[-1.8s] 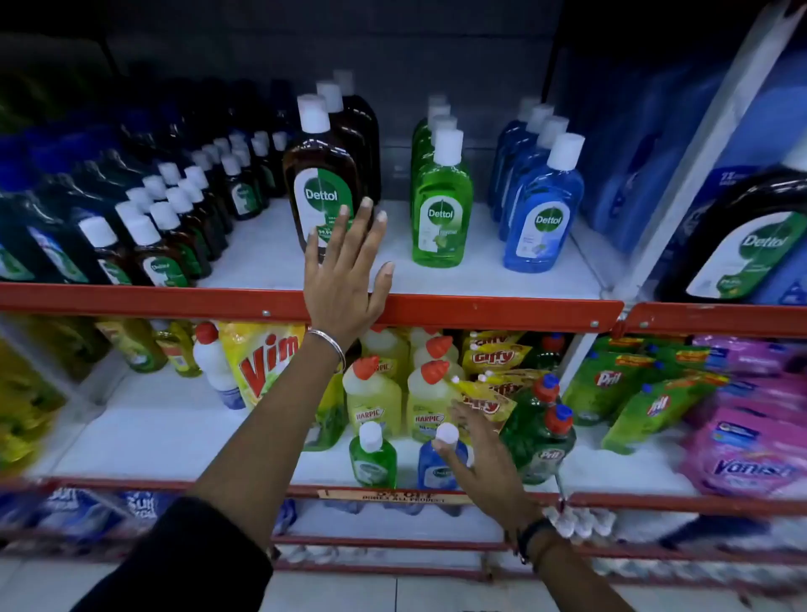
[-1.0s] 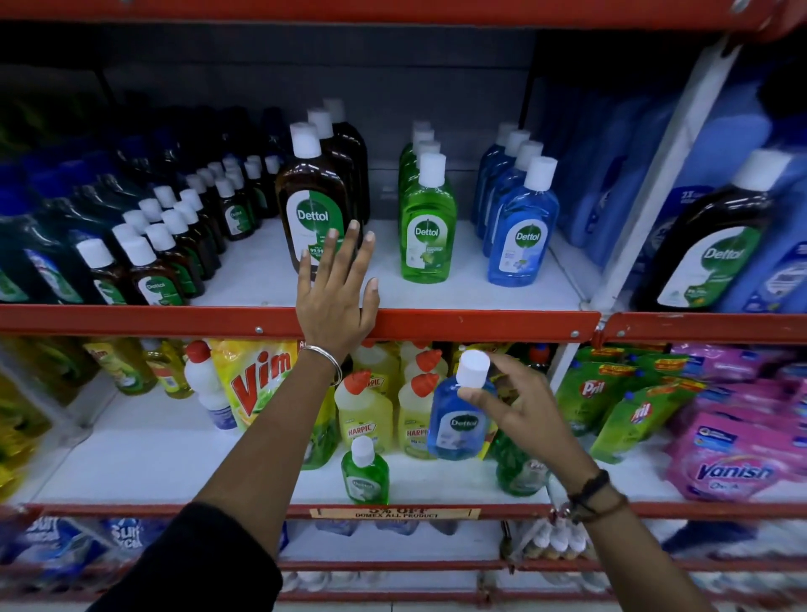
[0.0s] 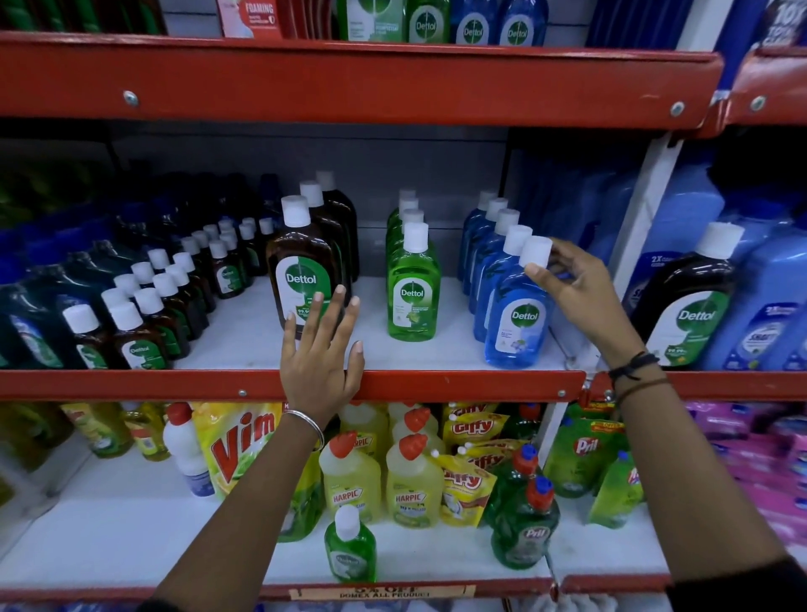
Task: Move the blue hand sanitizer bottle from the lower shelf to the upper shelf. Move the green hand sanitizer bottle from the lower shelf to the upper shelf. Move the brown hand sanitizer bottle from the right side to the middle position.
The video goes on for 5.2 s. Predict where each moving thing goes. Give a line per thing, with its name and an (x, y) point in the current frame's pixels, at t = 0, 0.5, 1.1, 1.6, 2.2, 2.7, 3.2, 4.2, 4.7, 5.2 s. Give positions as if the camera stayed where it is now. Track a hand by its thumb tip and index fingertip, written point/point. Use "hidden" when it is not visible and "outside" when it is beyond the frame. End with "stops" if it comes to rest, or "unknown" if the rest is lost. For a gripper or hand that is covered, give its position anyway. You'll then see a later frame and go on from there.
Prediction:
green Dettol bottle: (351, 550) (351, 550) (351, 550) (344, 535) (359, 349) (391, 315) (325, 308) stops
large brown Dettol bottle: (686, 312) (686, 312) (686, 312) (686, 312) (686, 312) (686, 312) (686, 312) (680, 304) (712, 289) (408, 298)
left hand: (353, 337)/(347, 294) (353, 336)/(348, 295) (315, 339)/(305, 295) (314, 340)/(306, 297) (315, 340)/(308, 297) (313, 341)/(307, 297) (314, 342)/(309, 303) (321, 350)/(304, 301) (320, 348)/(303, 299) (237, 339)/(225, 297)
right hand: (527, 267)/(528, 243) (525, 274)/(534, 251) (362, 489)/(374, 463) (342, 523)/(351, 491) (411, 285)/(417, 252) (412, 266)/(421, 244) (418, 269)/(439, 231) (632, 308)/(739, 302) (641, 281)/(782, 280) (345, 304)/(464, 266)

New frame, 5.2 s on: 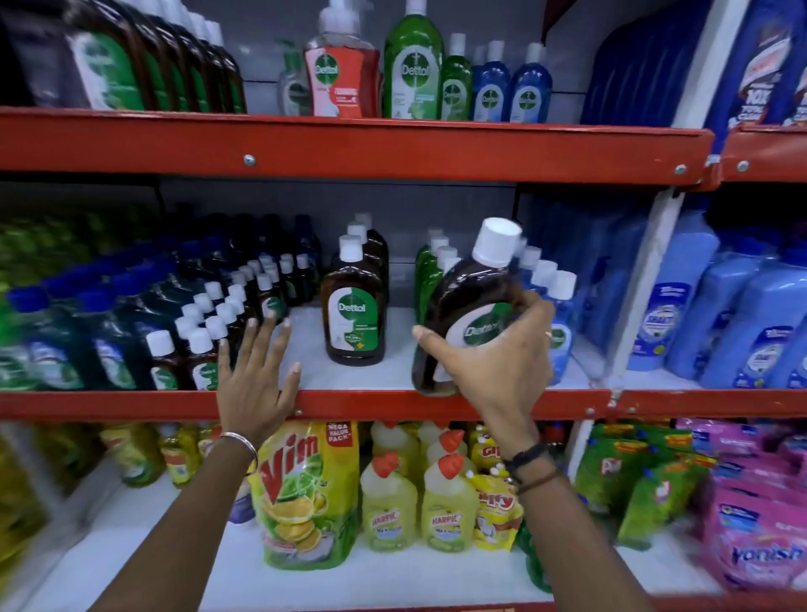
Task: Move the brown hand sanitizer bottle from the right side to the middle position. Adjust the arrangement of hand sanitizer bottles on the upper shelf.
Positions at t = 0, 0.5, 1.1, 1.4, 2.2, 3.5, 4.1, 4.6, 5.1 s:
green Dettol bottle: (431, 297) (431, 297) (431, 297) (431, 297) (431, 297) (461, 338) stops
large brown Dettol bottle: (468, 321) (354, 325) (352, 331) stops
left hand: (297, 361)/(284, 324) (294, 361)/(286, 320) (303, 346)/(310, 319) (296, 327)/(313, 304) (292, 321)/(308, 298) (412, 316)/(434, 302) (420, 317)/(440, 303) (529, 336)/(540, 312) (524, 318)/(545, 300)
right hand: (420, 325)/(514, 294) (310, 324)/(394, 304) (391, 306)/(393, 311) (423, 318)/(389, 322) (418, 319)/(383, 318) (526, 327)/(479, 318) (531, 321)/(480, 317) (624, 345)/(601, 319) (635, 322)/(573, 317)

